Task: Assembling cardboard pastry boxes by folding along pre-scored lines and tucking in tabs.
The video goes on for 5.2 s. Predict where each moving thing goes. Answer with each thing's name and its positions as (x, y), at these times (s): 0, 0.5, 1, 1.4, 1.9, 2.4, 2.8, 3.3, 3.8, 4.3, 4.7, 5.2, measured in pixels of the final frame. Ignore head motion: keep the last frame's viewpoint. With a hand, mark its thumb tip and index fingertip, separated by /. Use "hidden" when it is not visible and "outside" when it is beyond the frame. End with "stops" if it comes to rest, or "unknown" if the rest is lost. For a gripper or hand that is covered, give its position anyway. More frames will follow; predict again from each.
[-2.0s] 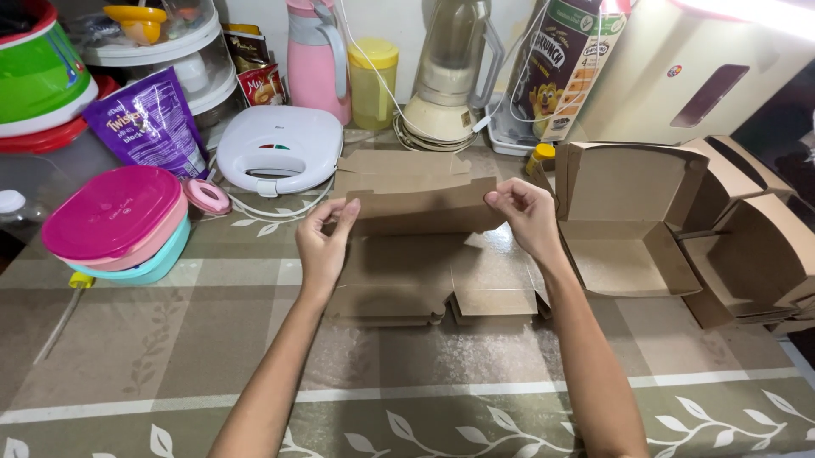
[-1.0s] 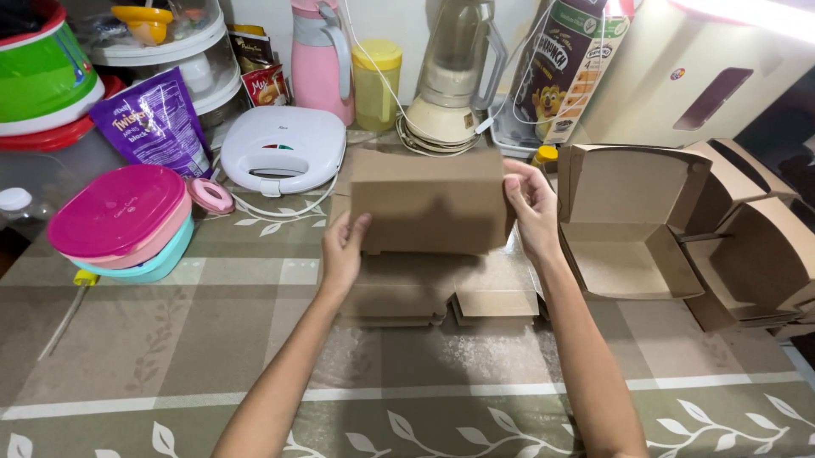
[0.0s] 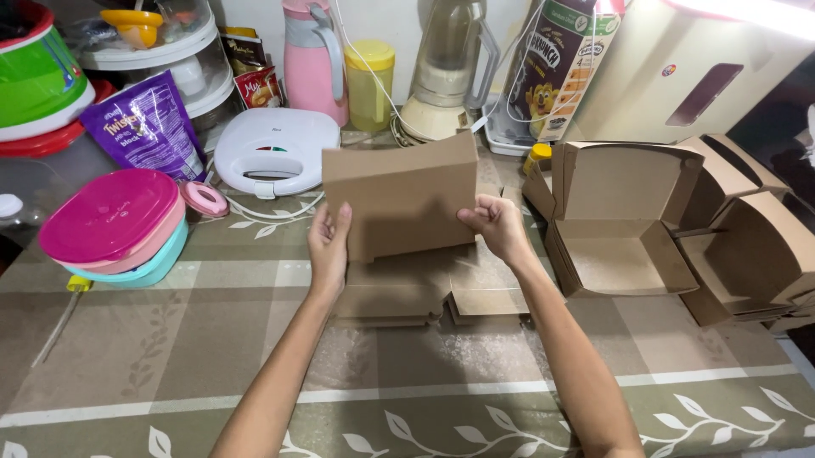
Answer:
brown cardboard pastry box: (402, 197) (418, 206) (427, 198) (447, 169) (463, 157) (456, 163) (419, 173) (430, 177) (434, 170) (460, 158) (425, 144) (446, 197)
left hand: (343, 210)/(339, 201) (366, 214)/(360, 196) (370, 228)/(365, 213) (368, 214)/(347, 187) (356, 211)/(334, 199) (380, 221)/(371, 210) (366, 216)/(367, 223) (379, 221)/(376, 228) (386, 223)/(377, 228) (364, 248)/(365, 193) (367, 217)/(371, 218) (384, 230)/(398, 229)
right hand: (461, 214)/(475, 222) (477, 197)/(486, 201) (484, 223)/(487, 218) (499, 213)/(500, 215) (511, 201)/(511, 208) (505, 208)/(506, 212) (508, 201)/(526, 195) (491, 214)/(498, 220) (492, 216)/(503, 224) (501, 205)/(498, 209) (478, 221)/(467, 222) (506, 205)/(545, 178)

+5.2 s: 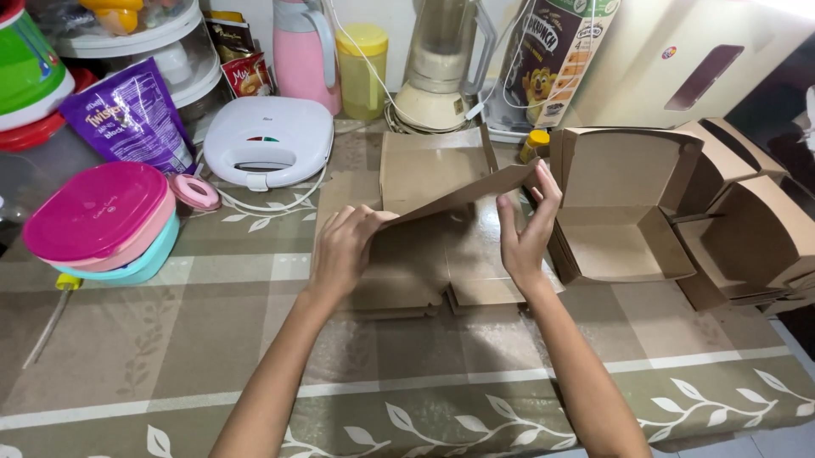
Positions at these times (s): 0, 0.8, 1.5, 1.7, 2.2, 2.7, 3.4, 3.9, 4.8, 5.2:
brown cardboard pastry box: (439, 188) (429, 189) (422, 194) (424, 194) (424, 194) (423, 193) (418, 195) (428, 185) (410, 192) (402, 193)
left hand: (376, 223)/(390, 222) (372, 214)/(361, 184) (348, 204)/(332, 184) (361, 209)/(350, 190) (367, 209)/(364, 199) (376, 217)/(361, 197) (369, 209)/(366, 211) (367, 204)/(313, 169) (370, 222)/(372, 218) (375, 223)/(376, 214)
right hand: (501, 196)/(540, 167) (500, 197)/(505, 209) (501, 198)/(500, 211) (500, 199)/(500, 212) (499, 197)/(502, 213) (495, 198)/(493, 206) (503, 193)/(499, 202) (513, 188)/(511, 196) (491, 202)/(502, 182) (457, 218)/(463, 196)

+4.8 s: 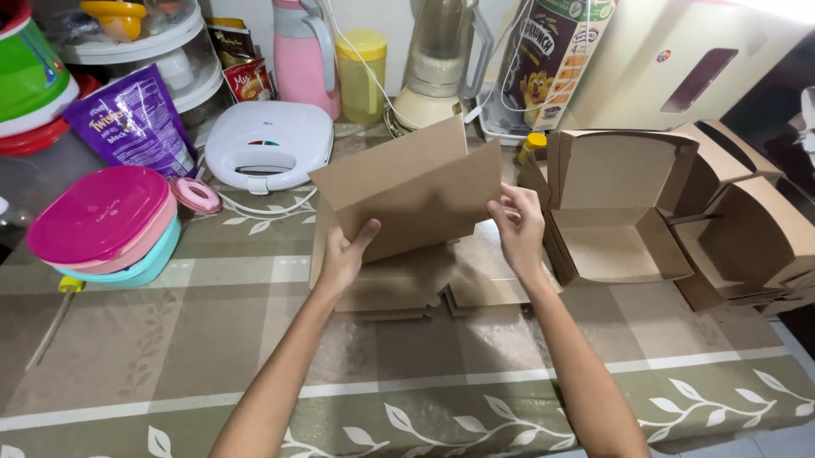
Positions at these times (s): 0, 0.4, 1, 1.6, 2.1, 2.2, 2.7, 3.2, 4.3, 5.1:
brown cardboard pastry box: (410, 193) (402, 195) (428, 201) (430, 199) (415, 198) (414, 214) (397, 214) (426, 235) stops
left hand: (371, 224)/(373, 220) (375, 225)/(376, 216) (391, 230)/(391, 223) (370, 225)/(370, 208) (365, 212)/(340, 176) (330, 201)/(323, 184) (345, 207)/(336, 208) (357, 213)/(353, 217) (348, 212)/(351, 216) (356, 204)/(353, 197)
right hand: (490, 203)/(501, 183) (457, 219)/(463, 198) (487, 205)/(489, 203) (473, 225)/(484, 224) (478, 213)/(474, 222) (469, 223)/(467, 225) (483, 215)/(465, 218) (489, 194)/(486, 196) (507, 192)/(500, 203) (481, 197)/(482, 199)

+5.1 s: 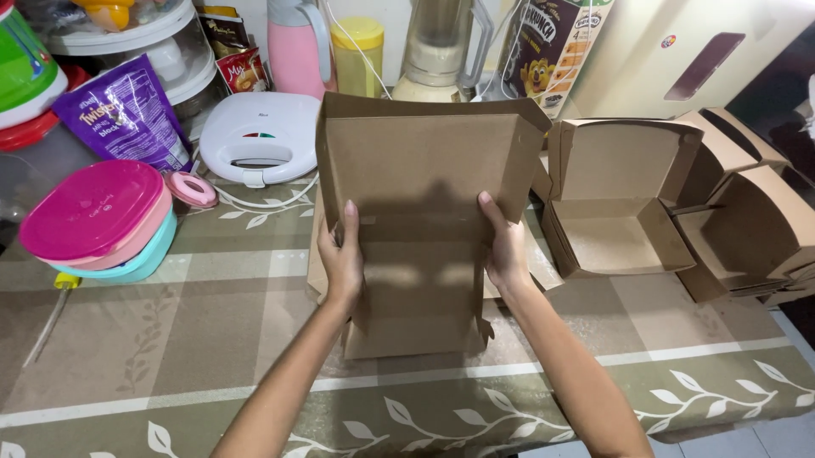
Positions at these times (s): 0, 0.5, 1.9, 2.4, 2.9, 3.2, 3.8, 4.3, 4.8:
brown cardboard pastry box: (423, 223) (431, 213) (429, 225) (430, 202) (423, 208) (408, 205) (394, 195) (397, 186) (397, 183)
left hand: (351, 199)/(348, 191) (358, 194)/(360, 191) (368, 195)/(354, 201) (405, 168)/(399, 162) (458, 239)/(458, 227) (440, 224)/(444, 210) (407, 194)/(410, 182) stops
right hand: (479, 190)/(481, 191) (494, 186)/(489, 184) (486, 188)/(502, 163) (489, 165)/(508, 169) (487, 204)/(485, 181) (466, 203)/(475, 194) (439, 193)/(434, 175) (441, 194)/(427, 190) (440, 196)/(426, 192)

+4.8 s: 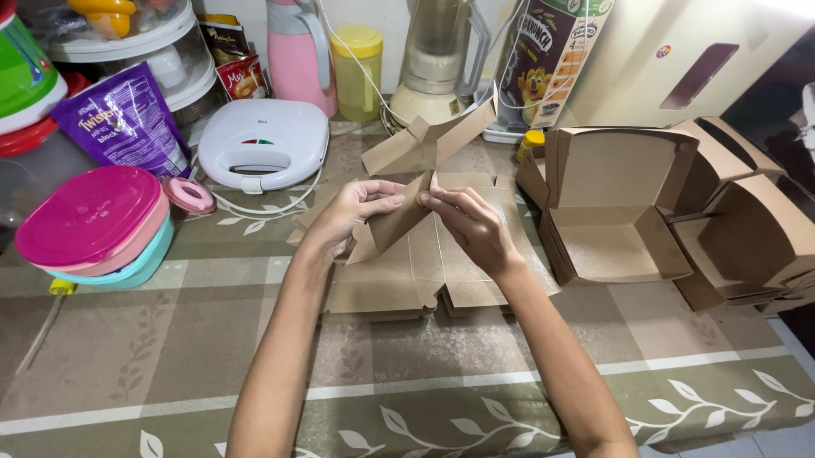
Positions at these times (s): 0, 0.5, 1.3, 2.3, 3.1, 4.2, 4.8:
brown cardboard pastry box: (395, 191) (395, 191) (390, 193) (404, 194) (401, 143) (390, 180) (394, 182)
left hand: (402, 200)/(404, 189) (403, 204)/(405, 194) (406, 207)/(408, 195) (425, 221)/(431, 198) (420, 181)/(418, 160) (449, 204)/(441, 213) (461, 212)/(452, 215)
right hand: (438, 204)/(424, 200) (437, 205)/(423, 200) (432, 213)/(423, 210) (434, 208)/(449, 195) (415, 243)/(418, 239) (464, 229)/(470, 235) (469, 228)/(475, 234)

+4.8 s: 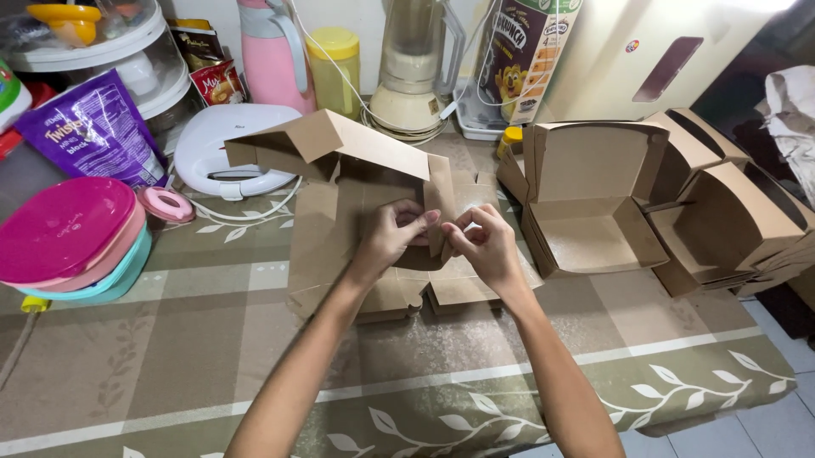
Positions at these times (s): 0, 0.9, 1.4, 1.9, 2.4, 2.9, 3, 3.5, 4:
brown cardboard pastry box: (372, 184) (366, 189) (357, 186) (364, 176) (394, 178) (389, 176) (386, 192) (394, 201) (392, 200)
left hand: (440, 212)/(432, 215) (439, 212)/(434, 218) (428, 205)/(422, 209) (426, 204)/(440, 204) (334, 221)/(384, 204) (399, 220)/(408, 215) (409, 205)/(406, 201) (446, 226)/(440, 218) (442, 217)/(439, 212)
right hand: (449, 227)/(456, 233) (442, 223)/(444, 220) (435, 239)/(434, 233) (440, 228)/(434, 219) (499, 208)/(490, 204) (486, 201)/(489, 191) (474, 209)/(479, 206) (459, 210)/(453, 218) (461, 213)/(468, 215)

